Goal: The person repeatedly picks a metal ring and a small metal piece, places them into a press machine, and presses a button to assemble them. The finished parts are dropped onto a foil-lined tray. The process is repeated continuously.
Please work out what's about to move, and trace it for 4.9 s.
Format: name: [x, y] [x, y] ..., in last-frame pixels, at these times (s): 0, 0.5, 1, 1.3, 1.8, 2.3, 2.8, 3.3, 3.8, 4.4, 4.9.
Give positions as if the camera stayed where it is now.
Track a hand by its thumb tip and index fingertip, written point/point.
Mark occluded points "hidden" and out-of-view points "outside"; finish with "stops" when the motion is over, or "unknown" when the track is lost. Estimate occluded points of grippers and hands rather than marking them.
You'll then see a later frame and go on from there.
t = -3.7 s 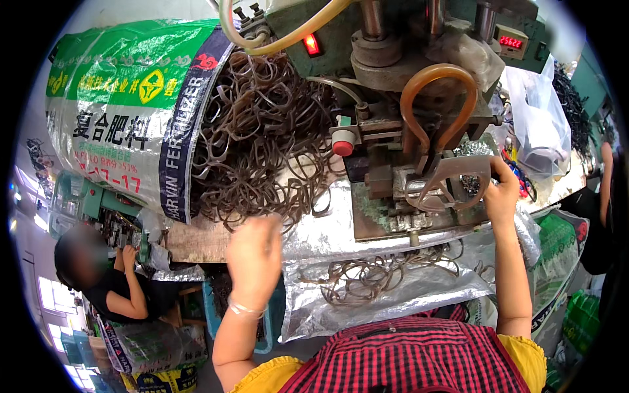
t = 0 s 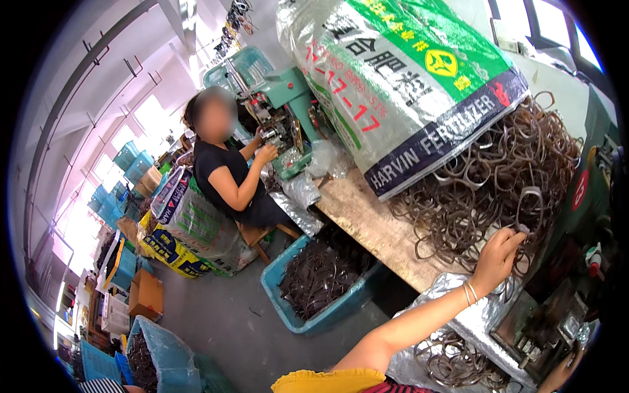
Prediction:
brown plastic eyeglass frame: [526, 221] [521, 234] [505, 274] [527, 281] [574, 304] [559, 303] [569, 310] [577, 317] [573, 331] hidden hidden
left hand: [516, 246]/[522, 234] [509, 257]/[515, 244] [496, 278]/[503, 265] [509, 304]/[518, 286] [542, 338]/[559, 328] [528, 338]/[542, 329] [524, 331]/[533, 322] [555, 328]/[568, 334] [555, 339]/[566, 347] [544, 335]/[561, 325] [508, 264]/[506, 259]

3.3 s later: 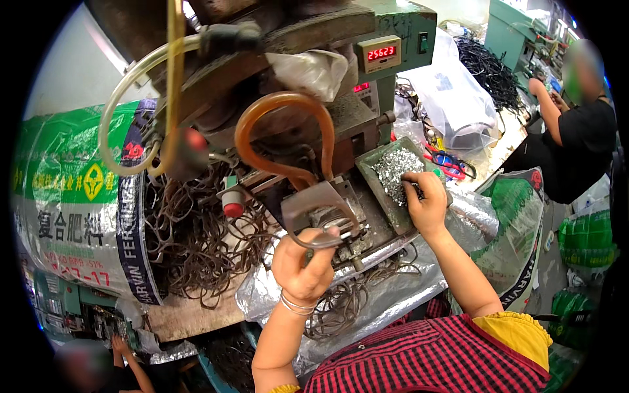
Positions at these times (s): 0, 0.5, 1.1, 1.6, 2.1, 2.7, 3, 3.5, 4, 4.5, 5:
brown plastic eyeglass frame: [319, 216] [330, 230] [362, 209] [362, 209] [362, 209] [362, 209] hidden hidden hidden hidden hidden
brown plastic eyeglass frame: hidden hidden hidden hidden [236, 229] [223, 204] [281, 228] [335, 218] [350, 216] stops
brown plastic eyeglass frame: hidden hidden hidden hidden hidden hidden hidden hidden hidden [254, 221] [219, 228]
left hand: [319, 241]/[331, 234] [334, 244]/[348, 240] [321, 254]/[318, 236] [266, 230]/[262, 228] [252, 226]/[250, 229] [227, 236]/[208, 217] [290, 250]/[293, 239] [324, 237]/[338, 239] [282, 269]/[281, 259] [263, 230]/[263, 234] [211, 220]/[214, 212]
right hand: [409, 184]/[409, 179] [414, 176]/[414, 169] [411, 179]/[406, 162] [412, 169]/[410, 157] [428, 188]/[423, 178] [340, 205]/[339, 174] [388, 203]/[382, 179] [413, 167]/[414, 163] [429, 174]/[426, 167] [410, 179]/[409, 172] [392, 201]/[387, 188]

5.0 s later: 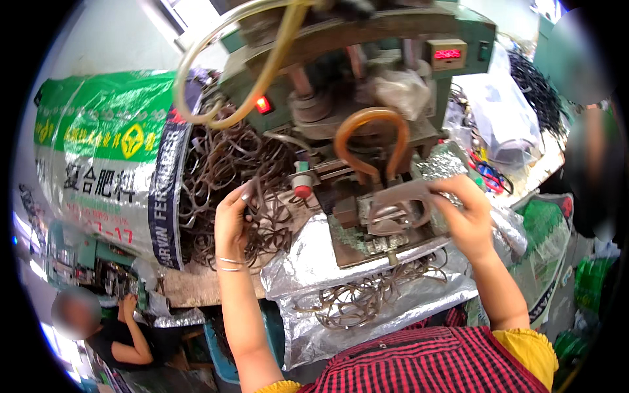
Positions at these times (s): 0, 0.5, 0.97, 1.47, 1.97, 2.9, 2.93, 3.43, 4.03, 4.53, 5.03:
brown plastic eyeglass frame: [255, 201] [244, 224] [365, 195] [364, 216] [368, 217] [368, 217] [368, 217] hidden hidden hidden hidden
brown plastic eyeglass frame: hidden hidden hidden hidden hidden [284, 236] [288, 234] [280, 249] [389, 212] [402, 208] [402, 208]
left hand: [250, 193]/[253, 185] [262, 228]/[248, 209] [366, 227]/[379, 218] [365, 230]/[382, 231] [226, 257]/[220, 245] [286, 235]/[272, 229] [286, 238]/[274, 236] [266, 247]/[257, 233] [360, 236]/[375, 240] [310, 232]/[312, 224] [268, 204]/[268, 202]
right hand: [438, 200]/[435, 187] [394, 194]/[398, 162] [448, 193]/[453, 179] [457, 172]/[458, 168] [472, 194]/[472, 186] [407, 187]/[410, 169] [404, 190]/[406, 172] [393, 212]/[397, 175] [455, 179]/[460, 177] [467, 187]/[469, 180] [460, 197]/[461, 191]

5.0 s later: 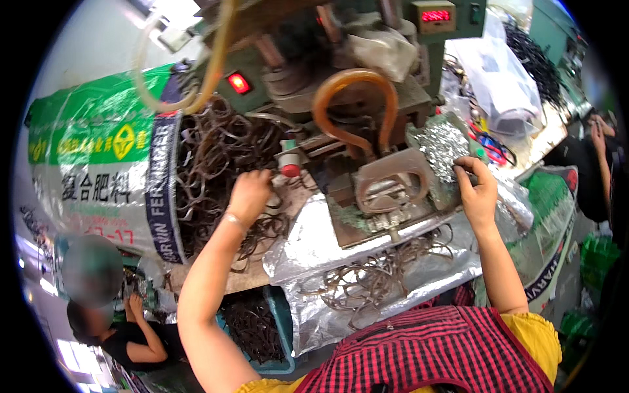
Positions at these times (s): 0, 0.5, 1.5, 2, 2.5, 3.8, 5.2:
brown plastic eyeglass frame: hidden [265, 197] [365, 179] [383, 180] [388, 186] [388, 186] hidden
brown plastic eyeglass frame: hidden hidden hidden hidden hidden [264, 206] [369, 188]
left hand: [265, 188]/[265, 186] [243, 208]/[253, 203] [355, 210]/[363, 204] [366, 205]/[377, 204] [259, 240]/[254, 231] [271, 210]/[264, 199] [360, 206]/[383, 199]
right hand: [462, 170]/[463, 164] [452, 192]/[449, 181] [440, 167]/[440, 150] [459, 145]/[461, 142] [470, 160]/[471, 150] [395, 169]/[398, 143] [462, 143]/[465, 140]

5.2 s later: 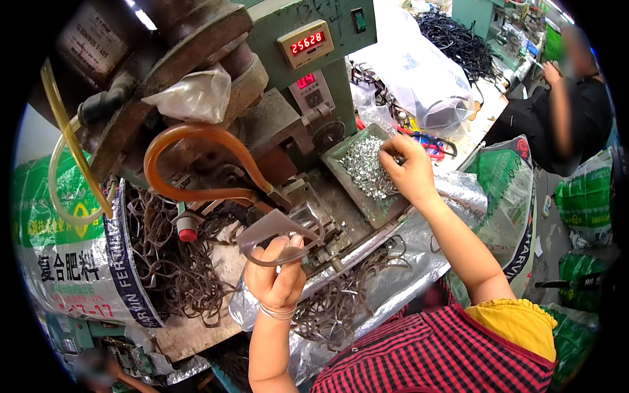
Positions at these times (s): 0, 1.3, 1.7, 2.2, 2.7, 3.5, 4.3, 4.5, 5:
brown plastic eyeglass frame: hidden [210, 265] [221, 258] [164, 253] [274, 233] [294, 231] stops
brown plastic eyeglass frame: hidden hidden hidden hidden hidden hidden [218, 273] [212, 243] [191, 266]
left hand: [286, 251]/[301, 241] [213, 276]/[205, 265] [222, 269]/[216, 259] [190, 263]/[165, 253] [284, 248]/[296, 242] [238, 279]/[226, 272] [218, 287]/[212, 276] [216, 263]/[209, 253] [205, 276]/[191, 263]
right hand: [383, 155]/[386, 150] [419, 197]/[415, 189] [310, 201]/[306, 177] [303, 220]/[296, 184] [374, 171]/[378, 165] [380, 167]/[380, 162] [411, 201]/[408, 195] [340, 201]/[335, 185] [309, 206]/[309, 175]

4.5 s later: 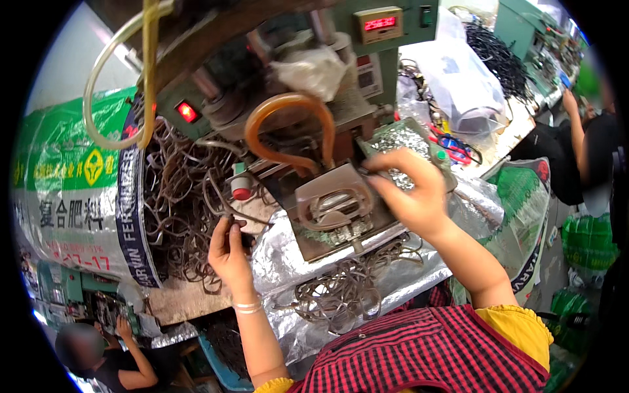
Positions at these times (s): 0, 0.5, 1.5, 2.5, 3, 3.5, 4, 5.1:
brown plastic eyeglass frame: [232, 208] [210, 226] [316, 205] [319, 234] [329, 248] hidden hidden hidden
bunch of brown eyeglass frames: hidden hidden hidden hidden hidden hidden [175, 131] [240, 209]
left hand: [233, 229]/[227, 218] [224, 239]/[211, 223] [317, 221]/[337, 213] [314, 230]/[311, 217] [230, 261]/[239, 231] [202, 219]/[201, 214] [186, 139]/[186, 139] [233, 223]/[232, 221]
right hand: [375, 183]/[373, 167] [345, 182]/[348, 153] [411, 154]/[414, 150] [376, 220]/[377, 183] [365, 233]/[365, 222] [481, 243]/[481, 225] [419, 180]/[420, 177] [409, 171]/[412, 165]

